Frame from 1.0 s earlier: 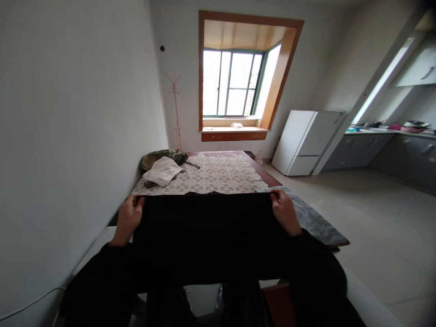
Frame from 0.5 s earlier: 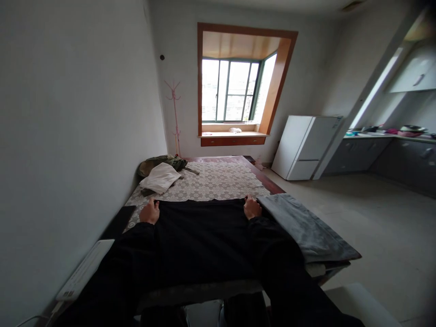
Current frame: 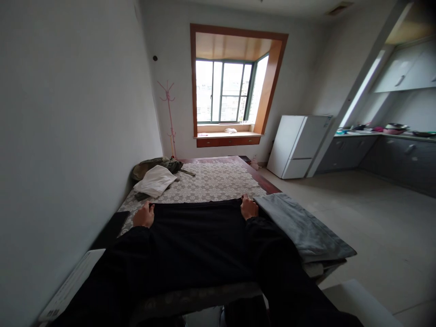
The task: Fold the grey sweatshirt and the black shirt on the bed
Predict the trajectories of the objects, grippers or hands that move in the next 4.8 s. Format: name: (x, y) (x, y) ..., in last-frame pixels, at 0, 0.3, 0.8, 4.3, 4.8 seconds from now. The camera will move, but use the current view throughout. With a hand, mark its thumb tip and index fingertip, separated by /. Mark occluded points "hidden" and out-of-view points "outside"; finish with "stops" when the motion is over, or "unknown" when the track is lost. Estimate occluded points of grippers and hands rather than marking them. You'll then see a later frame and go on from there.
black shirt: (201, 242) (201, 242) (200, 240) (201, 258) (202, 258)
right hand: (244, 202)/(242, 200) (243, 202)/(241, 202) (241, 203)/(241, 201) (298, 295)/(293, 282) (301, 294)/(292, 284)

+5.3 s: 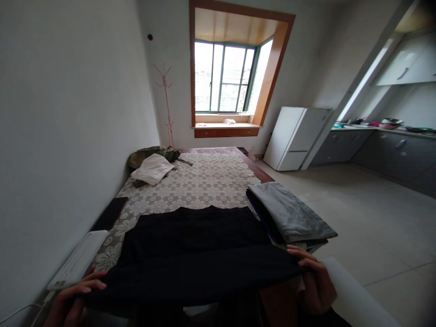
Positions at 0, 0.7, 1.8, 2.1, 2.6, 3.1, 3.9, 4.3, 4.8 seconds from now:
black shirt: (198, 256) (196, 228) stops
right hand: (304, 270)/(298, 266) (251, 210)/(247, 205) (196, 225)/(197, 212) (196, 224)/(197, 212) (197, 224)/(198, 211) (197, 224)/(198, 211) (229, 221)/(230, 208) (241, 220)/(241, 208) (240, 218)/(241, 208)

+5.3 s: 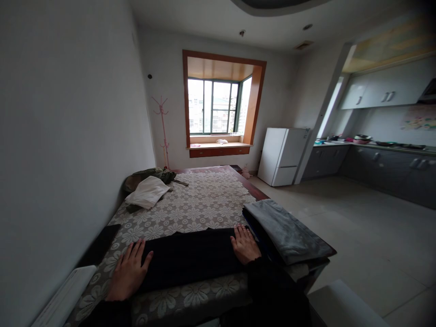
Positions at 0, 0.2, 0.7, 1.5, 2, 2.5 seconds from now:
left hand: (149, 256)/(147, 242) (150, 256)/(148, 242) (150, 256)/(148, 243) (147, 258)/(146, 244) (138, 266)/(152, 252) (137, 267)/(151, 252)

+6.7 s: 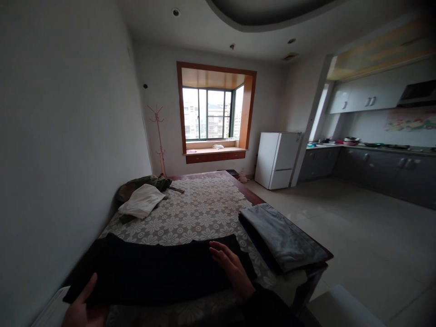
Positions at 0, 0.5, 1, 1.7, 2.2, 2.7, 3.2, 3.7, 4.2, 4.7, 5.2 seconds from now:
black shirt: hidden (161, 277) (191, 269) (195, 267) (191, 269) stops
right hand: (220, 251)/(212, 243) (219, 250)/(208, 247) (224, 255)/(220, 243) (224, 258)/(219, 240) (228, 262)/(221, 243) (218, 251)/(214, 234) (209, 257)/(207, 242) (204, 259)/(211, 241) (206, 257)/(210, 241) stops

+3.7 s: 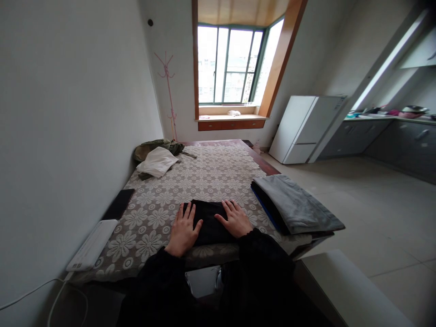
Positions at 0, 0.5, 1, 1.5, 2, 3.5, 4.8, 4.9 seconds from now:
left hand: (200, 221)/(195, 205) (200, 221)/(195, 205) (200, 221)/(194, 206) (194, 218)/(179, 204) (193, 218)/(179, 205) (195, 213)/(194, 207) (191, 209)/(186, 204) (189, 209)/(184, 203)
right hand: (216, 216)/(223, 202) (218, 214)/(222, 202) (218, 214)/(222, 202) (220, 213)/(222, 202) (221, 213)/(223, 202) (231, 211)/(232, 199) (233, 217)/(232, 214) (232, 217)/(232, 215)

